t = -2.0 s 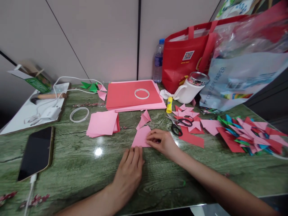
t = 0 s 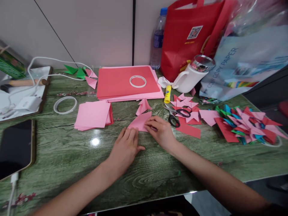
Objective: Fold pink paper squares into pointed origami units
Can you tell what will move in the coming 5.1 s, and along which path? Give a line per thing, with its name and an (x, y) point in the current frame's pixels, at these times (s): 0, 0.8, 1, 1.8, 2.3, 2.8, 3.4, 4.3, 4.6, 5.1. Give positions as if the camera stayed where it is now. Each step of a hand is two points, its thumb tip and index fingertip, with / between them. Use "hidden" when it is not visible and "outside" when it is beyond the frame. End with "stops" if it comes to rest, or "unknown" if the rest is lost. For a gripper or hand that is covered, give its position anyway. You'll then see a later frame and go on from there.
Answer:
pink origami paper: (140, 122) (139, 122) (139, 122) (144, 127) (142, 135) (141, 137) (140, 139) stops
left hand: (145, 146)/(137, 130) (150, 161)/(138, 132) (149, 159)/(141, 130) (144, 160)/(140, 133) (133, 145)/(136, 132) (136, 144)/(138, 133) (136, 144)/(137, 134) (136, 143)/(137, 134) (136, 143)/(137, 133) (136, 143)/(136, 136)
right hand: (146, 125)/(143, 126) (146, 131)/(141, 133) (149, 133)/(144, 134) (160, 127)/(150, 126) (143, 128)/(141, 120) (143, 129)/(142, 124) (143, 128)/(138, 125) (143, 137)/(135, 133) (145, 137)/(135, 133) (145, 136)/(135, 130)

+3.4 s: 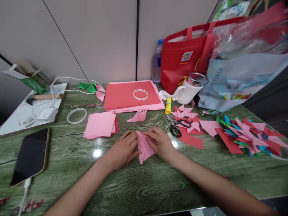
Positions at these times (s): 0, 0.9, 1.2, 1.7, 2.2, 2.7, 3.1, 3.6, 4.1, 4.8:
left hand: (140, 152)/(141, 143) (141, 152)/(141, 143) (141, 152)/(141, 142) (140, 152)/(140, 145) (140, 152)/(140, 148) (140, 151)/(139, 150) (140, 152)/(140, 149) (140, 152)/(145, 144) stops
right hand: (147, 137)/(142, 134) (146, 146)/(140, 142) (148, 146)/(139, 141) (148, 145)/(139, 139) (149, 145)/(141, 141) (149, 147)/(141, 141) (149, 145)/(141, 141) (149, 146)/(141, 142) (149, 145)/(141, 143) (149, 145)/(139, 138)

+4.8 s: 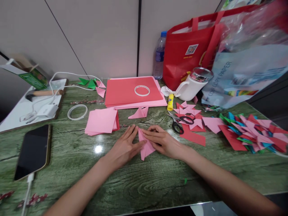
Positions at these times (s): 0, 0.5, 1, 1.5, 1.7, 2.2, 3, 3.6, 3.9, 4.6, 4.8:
pink origami paper: (146, 145) (146, 146) (146, 146) (146, 146) (146, 146) (146, 146) (146, 147) (147, 145) (148, 145) (146, 149) (147, 153)
left hand: (141, 148)/(147, 142) (142, 148)/(146, 143) (142, 148)/(147, 143) (143, 149)/(147, 143) (143, 149)/(146, 144) (142, 149)/(147, 143) (143, 149)/(146, 144) (142, 148)/(146, 143) (141, 148)/(146, 142) (141, 148)/(142, 127) (140, 146)/(141, 126)
right hand: (150, 142)/(140, 135) (152, 142)/(141, 131) (152, 142)/(143, 128) (151, 141)/(141, 129) (153, 142)/(141, 129) (151, 143)/(141, 136) (150, 143)/(141, 138) (163, 152)/(156, 148) (167, 154)/(160, 151) (145, 143)/(147, 138) (146, 144)/(146, 136)

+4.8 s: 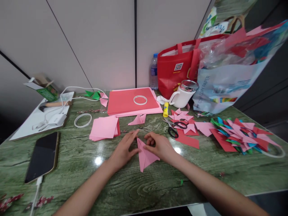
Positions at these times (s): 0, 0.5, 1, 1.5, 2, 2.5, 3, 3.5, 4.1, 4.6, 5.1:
pink origami paper: (145, 155) (141, 150) (140, 146) (140, 149) (140, 146) (142, 142) (141, 143) (139, 143) (140, 143) (143, 139) (143, 140)
left hand: (139, 150)/(139, 130) (140, 145)/(138, 134) (138, 143)/(137, 140) (141, 148)/(139, 145) (141, 150)/(141, 149) (139, 147)/(143, 147) (145, 152)/(141, 141) (145, 151)/(142, 147) (146, 152)/(143, 147) (144, 147)/(144, 147) (143, 144)/(144, 148)
right hand: (145, 147)/(145, 140) (143, 144)/(146, 144) (145, 146)/(141, 145) (144, 148)/(143, 149) (143, 149)/(145, 149) (144, 148)/(149, 142) (141, 150)/(143, 141) (145, 148)/(143, 144) (143, 147)/(144, 146) (143, 142)/(143, 140) (144, 141)/(144, 142)

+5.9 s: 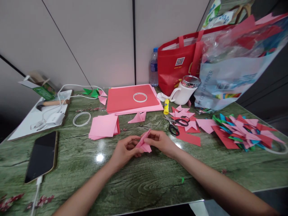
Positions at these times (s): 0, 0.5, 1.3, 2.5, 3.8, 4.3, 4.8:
pink origami paper: (144, 143) (143, 143) (139, 142) (139, 143) (137, 143) (138, 140) (138, 143)
left hand: (145, 150)/(142, 140) (140, 142)/(138, 134) (137, 143)/(139, 132) (139, 145)/(140, 137) (139, 142)/(141, 136) (137, 145)/(140, 138) (137, 150)/(139, 133)
right hand: (144, 140)/(141, 138) (144, 145)/(148, 137) (143, 143)/(143, 137) (148, 141)/(143, 140) (144, 142)/(145, 137) (146, 143)/(146, 138) (149, 141)/(143, 141)

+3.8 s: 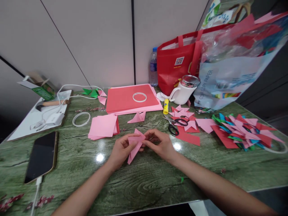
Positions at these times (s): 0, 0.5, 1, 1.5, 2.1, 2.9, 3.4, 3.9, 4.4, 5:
left hand: (139, 142)/(140, 136) (137, 145)/(139, 138) (137, 150)/(139, 133) (137, 150)/(137, 133) (138, 143)/(139, 135) (141, 143)/(138, 133) (138, 138)/(135, 141) (143, 146)/(141, 141) (143, 144)/(140, 144) (142, 144)/(140, 144)
right hand: (143, 142)/(144, 137) (145, 143)/(145, 138) (148, 141)/(143, 141) (147, 141)/(146, 143) (145, 144)/(141, 143) (141, 143)/(140, 141) (143, 146)/(141, 143) (144, 151)/(143, 149) (143, 147)/(142, 147) (142, 148)/(143, 147)

